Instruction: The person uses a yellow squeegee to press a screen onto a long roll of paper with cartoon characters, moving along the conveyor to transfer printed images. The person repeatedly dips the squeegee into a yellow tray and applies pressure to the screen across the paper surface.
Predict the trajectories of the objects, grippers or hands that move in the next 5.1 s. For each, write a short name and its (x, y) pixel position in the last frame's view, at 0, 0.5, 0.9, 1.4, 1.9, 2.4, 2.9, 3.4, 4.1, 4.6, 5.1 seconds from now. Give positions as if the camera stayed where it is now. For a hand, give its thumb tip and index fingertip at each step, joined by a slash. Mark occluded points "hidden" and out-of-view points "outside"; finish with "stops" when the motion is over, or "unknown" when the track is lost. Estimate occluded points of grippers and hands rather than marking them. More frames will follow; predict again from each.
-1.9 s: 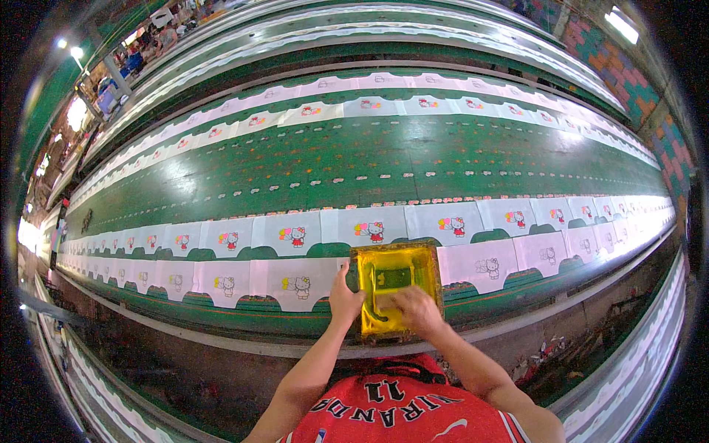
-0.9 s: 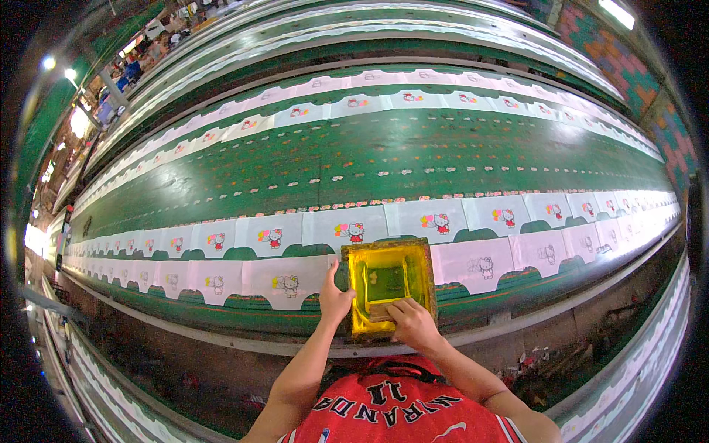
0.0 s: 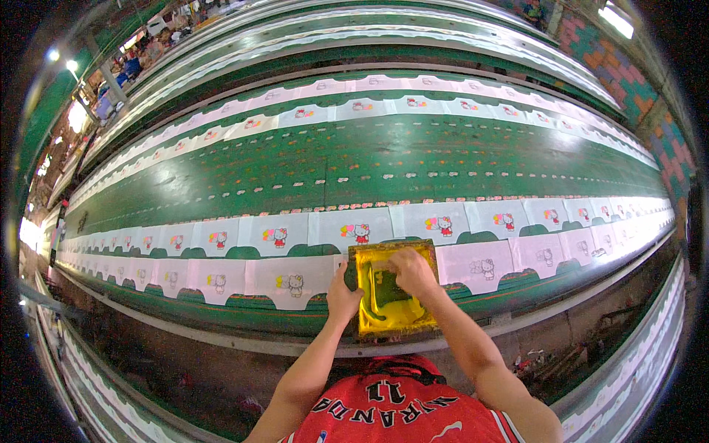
yellow-inked screen printing frame: (394, 290) (403, 286) (471, 277) (474, 278) (476, 279) (475, 281) (520, 263) (531, 267) (532, 266) (533, 268) (567, 254)
wooden squeegee: (391, 266) (407, 311) (480, 298) (484, 298) (480, 285) (483, 301) (532, 279) (545, 279) (534, 257) (543, 288) (580, 268)
left hand: (360, 291)/(342, 262) (367, 286)/(350, 254) (438, 282)/(422, 253) (445, 281)/(426, 254) (444, 281)/(430, 254) (445, 284)/(428, 258) (496, 270)/(481, 242) (514, 271)/(498, 248) (512, 271)/(499, 248) (512, 272)/(500, 247) (550, 260)/(541, 236)
right hand: (397, 273)/(390, 263) (418, 320)/(409, 307) (485, 309)/(481, 295) (487, 309)/(485, 295) (488, 294)/(482, 282) (489, 308)/(484, 299) (535, 289)/(533, 276) (547, 290)/(546, 278) (539, 263)/(536, 254) (546, 298)/(544, 287) (583, 275)/(581, 265)

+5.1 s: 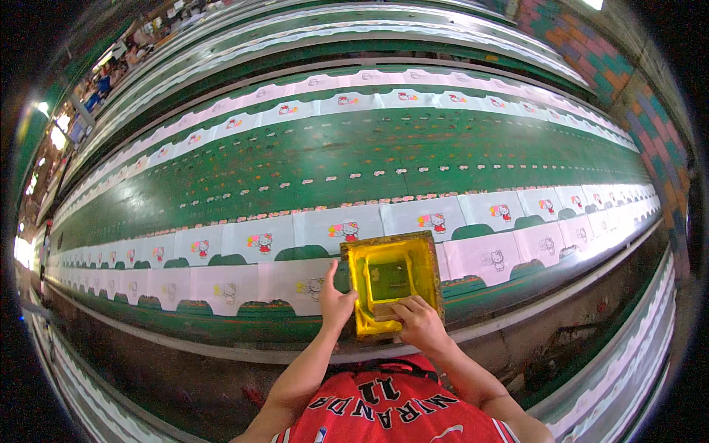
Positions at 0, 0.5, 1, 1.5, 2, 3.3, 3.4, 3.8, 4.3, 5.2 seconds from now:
yellow-inked screen printing frame: (392, 285) (407, 287) (410, 285) (410, 286) (468, 269) (485, 272) (484, 272) (516, 257) (536, 257) (537, 258)
wooden squeegee: (392, 311) (413, 312) (414, 308) (413, 306) (476, 293) (487, 261) (492, 287) (529, 274) (551, 269) (545, 260)
left hand: (351, 291)/(334, 259) (370, 292)/(351, 262) (372, 291)/(355, 262) (375, 291)/(356, 261) (435, 277)/(418, 246) (457, 279)/(439, 251) (457, 280)/(438, 252) (493, 268)/(477, 236) (515, 261)/(504, 236) (515, 263)/(506, 237)
right hand: (403, 321)/(393, 307) (419, 327)/(416, 309) (425, 318)/(415, 304) (423, 312)/(414, 301) (484, 303)/(480, 291) (495, 265)/(489, 257) (500, 295)/(493, 283) (536, 284)/(532, 271) (555, 276)/(553, 266) (550, 264)/(549, 259)

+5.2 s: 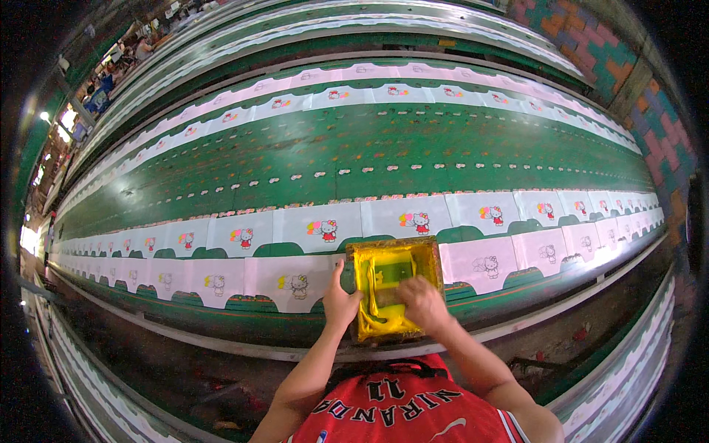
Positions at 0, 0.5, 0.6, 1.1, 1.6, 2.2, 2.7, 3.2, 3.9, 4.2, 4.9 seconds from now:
yellow-inked screen printing frame: (395, 289) (443, 272) (466, 272) (476, 277) (479, 279) (503, 266) (534, 265) (533, 267) (535, 265) (550, 257) (573, 255)
wooden squeegee: (394, 296) (453, 300) (474, 296) (489, 304) (478, 249) (515, 285) (547, 280) (549, 291) (543, 284) (559, 273) (585, 266)
left hand: (357, 290)/(338, 258) (405, 282)/(387, 247) (429, 279)/(413, 245) (442, 282)/(428, 250) (450, 283)/(431, 254) (476, 274)/(461, 243) (511, 267)/(502, 240) (511, 271)/(498, 245) (513, 271)/(499, 245) (532, 262)/(520, 236) (561, 259)/(550, 236)
right hand: (406, 302)/(401, 295) (462, 311)/(455, 298) (480, 308)/(475, 295) (495, 312)/(491, 299) (481, 257)/(479, 249) (520, 295)/(518, 282) (552, 289)/(549, 278) (555, 301)/(553, 288) (547, 293)/(544, 282) (561, 286)/(563, 271) (588, 275)/(588, 265)

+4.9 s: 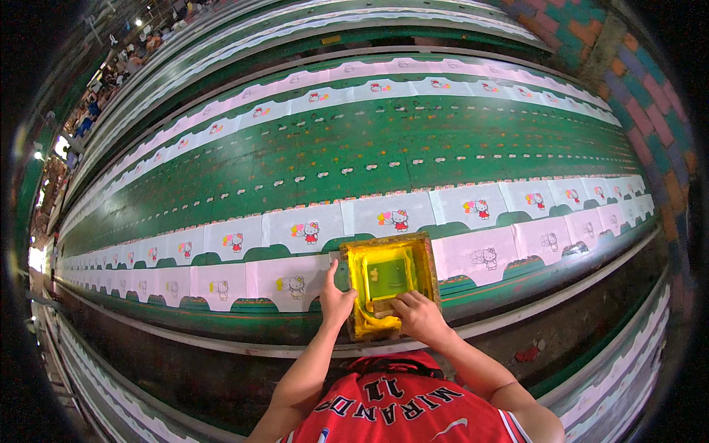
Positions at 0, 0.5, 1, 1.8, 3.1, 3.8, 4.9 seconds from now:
yellow-inked screen printing frame: (390, 286) (392, 286) (393, 285) (477, 273) (480, 268) (537, 255) (540, 253)
wooden squeegee: (390, 307) (389, 273) (394, 311) (486, 295) (491, 290) (551, 272) (537, 228)
left hand: (353, 290)/(334, 260) (359, 288)/(339, 260) (357, 291)/(337, 260) (444, 278)/(427, 248) (450, 274)/(431, 245) (516, 261)/(501, 236) (519, 255)/(505, 233)
right hand: (399, 320)/(395, 306) (397, 284)/(392, 273) (405, 323)/(396, 310) (493, 301)/(491, 296) (499, 298)/(495, 288) (557, 279)/(554, 272) (539, 233)/(540, 227)

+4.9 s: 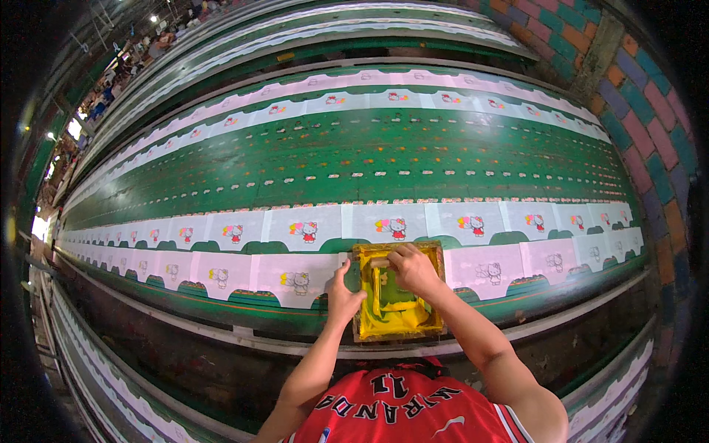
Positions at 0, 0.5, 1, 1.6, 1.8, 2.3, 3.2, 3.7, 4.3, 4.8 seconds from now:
yellow-inked screen printing frame: (399, 291) (400, 292) (400, 292) (472, 281) (478, 281) (476, 283) (491, 276) (539, 271) stops
wooden squeegee: (389, 261) (411, 261) (395, 316) (477, 303) (485, 304) (486, 313) (500, 299) (550, 286) (554, 298) (545, 256)
left hand: (363, 288)/(348, 261) (365, 284)/(348, 261) (364, 291)/(346, 260) (435, 279)/(422, 251) (448, 284)/(432, 256) (445, 286)/(430, 258) (463, 282)/(446, 252) (517, 273)/(506, 247) stops
right hand: (393, 267)/(393, 261) (413, 267)/(407, 258) (406, 327)/(401, 319) (486, 315)/(483, 305) (492, 315)/(490, 304) (495, 324)/(489, 312) (510, 312)/(505, 298) (557, 295)/(554, 287) (560, 307)/(558, 296) (550, 262)/(549, 255)

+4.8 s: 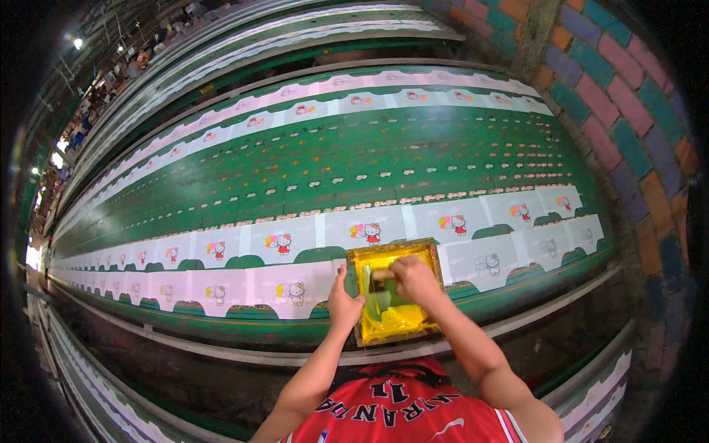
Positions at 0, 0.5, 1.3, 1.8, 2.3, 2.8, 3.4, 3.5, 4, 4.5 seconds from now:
yellow-inked screen printing frame: (395, 291) (429, 281) (480, 274) (479, 274) (493, 269) (537, 258) (537, 259) (535, 258) (537, 259) (573, 243)
wooden squeegee: (390, 274) (436, 305) (492, 303) (477, 249) (504, 290) (547, 274) (548, 278) (541, 261) (548, 275) (581, 255)
left hand: (360, 295)/(341, 265) (393, 287)/(373, 258) (449, 280)/(430, 252) (451, 281)/(432, 253) (466, 276)/(448, 247) (516, 263)/(501, 239) (516, 264)/(502, 239) (514, 265)/(500, 240) (516, 266)/(502, 240) (557, 248)/(547, 225)
right hand: (401, 281)/(395, 272) (448, 315)/(441, 303) (502, 309)/(496, 299) (484, 251)/(479, 243) (514, 297)/(508, 286) (554, 281)/(551, 271) (555, 283)/(550, 275) (547, 266)/(544, 259) (555, 282)/(550, 273) (587, 262)/(584, 253)

